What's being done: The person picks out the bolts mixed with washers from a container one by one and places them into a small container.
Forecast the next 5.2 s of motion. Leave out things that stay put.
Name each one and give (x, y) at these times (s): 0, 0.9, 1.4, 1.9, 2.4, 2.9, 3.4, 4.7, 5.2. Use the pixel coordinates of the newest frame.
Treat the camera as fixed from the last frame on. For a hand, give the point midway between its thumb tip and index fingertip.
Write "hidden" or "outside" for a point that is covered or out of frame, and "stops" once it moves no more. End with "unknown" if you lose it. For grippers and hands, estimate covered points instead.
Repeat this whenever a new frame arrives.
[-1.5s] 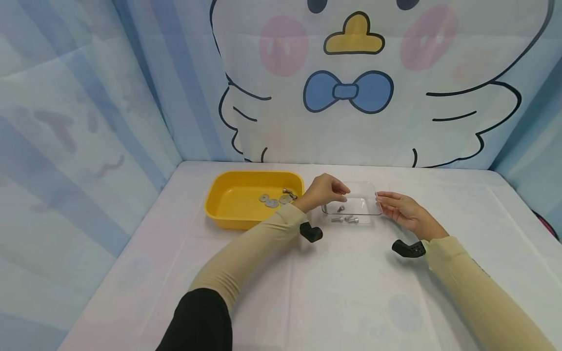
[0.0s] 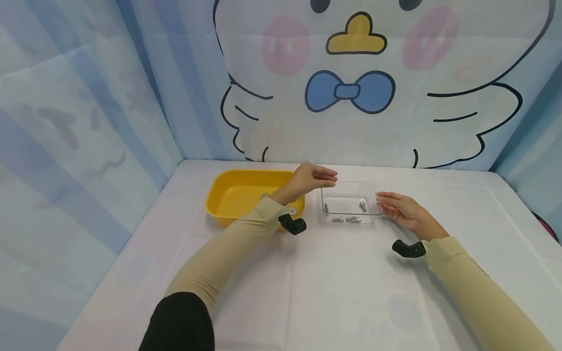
left hand: (336, 180) (295, 168) (294, 175) (292, 180) (291, 188) (290, 189) (290, 192) (287, 195) (285, 196)

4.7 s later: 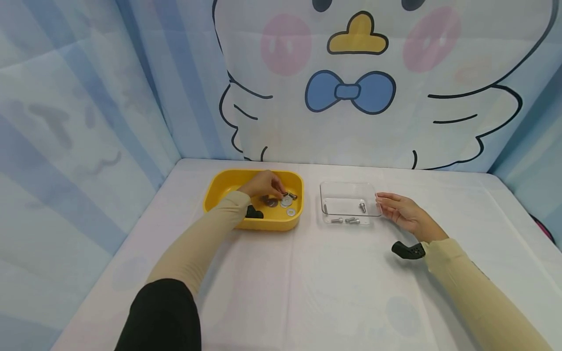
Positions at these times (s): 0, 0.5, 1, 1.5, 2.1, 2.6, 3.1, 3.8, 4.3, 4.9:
long silver bolt: (284, 194) (285, 196) (285, 197) (285, 191) (284, 183) (283, 175) (286, 171) (301, 174) (320, 181) (336, 186)
left hand: (286, 195) (284, 197) (286, 196) (286, 192) (285, 182) (284, 174) (287, 171) (300, 173) (319, 179) (333, 186)

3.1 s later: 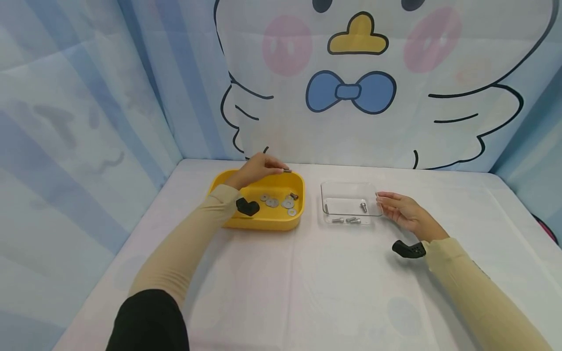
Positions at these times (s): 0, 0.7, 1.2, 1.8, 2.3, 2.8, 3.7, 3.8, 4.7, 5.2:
long silver bolt: (287, 171) (302, 174) (321, 180) (337, 186) (341, 188) (344, 191) (340, 195) (340, 195) (350, 215) (350, 215)
left hand: (288, 171) (301, 173) (319, 179) (334, 185) (338, 186) (342, 188) (343, 190) (343, 191) (345, 187) (340, 178)

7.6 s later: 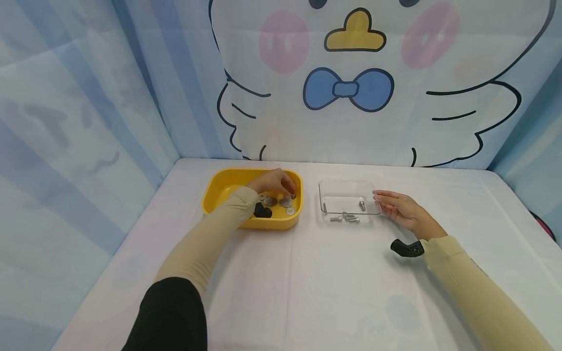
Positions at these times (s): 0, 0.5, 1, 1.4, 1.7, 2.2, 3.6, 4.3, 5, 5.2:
short silver hex bolt: (292, 195) (291, 196) (291, 198) (291, 198) (291, 198) (291, 199) (291, 197) (289, 190) (288, 179) (290, 178)
left hand: (294, 194) (293, 197) (292, 198) (292, 197) (291, 197) (292, 198) (291, 195) (290, 191) (287, 179) (290, 179)

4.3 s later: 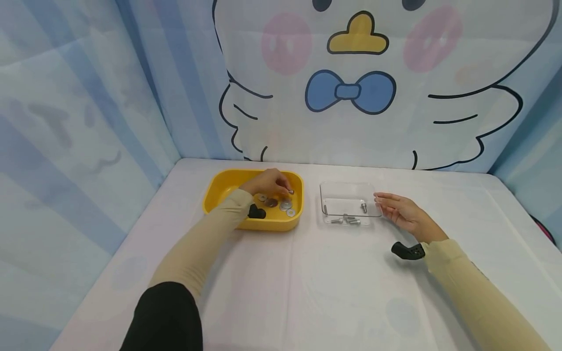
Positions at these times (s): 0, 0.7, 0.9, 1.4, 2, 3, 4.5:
short silver hex bolt: (291, 191) (289, 180) (292, 179) (304, 181) (323, 189) (343, 191) (337, 213)
left hand: (291, 193) (289, 181) (291, 180) (303, 184) (322, 192) (341, 193) (344, 186)

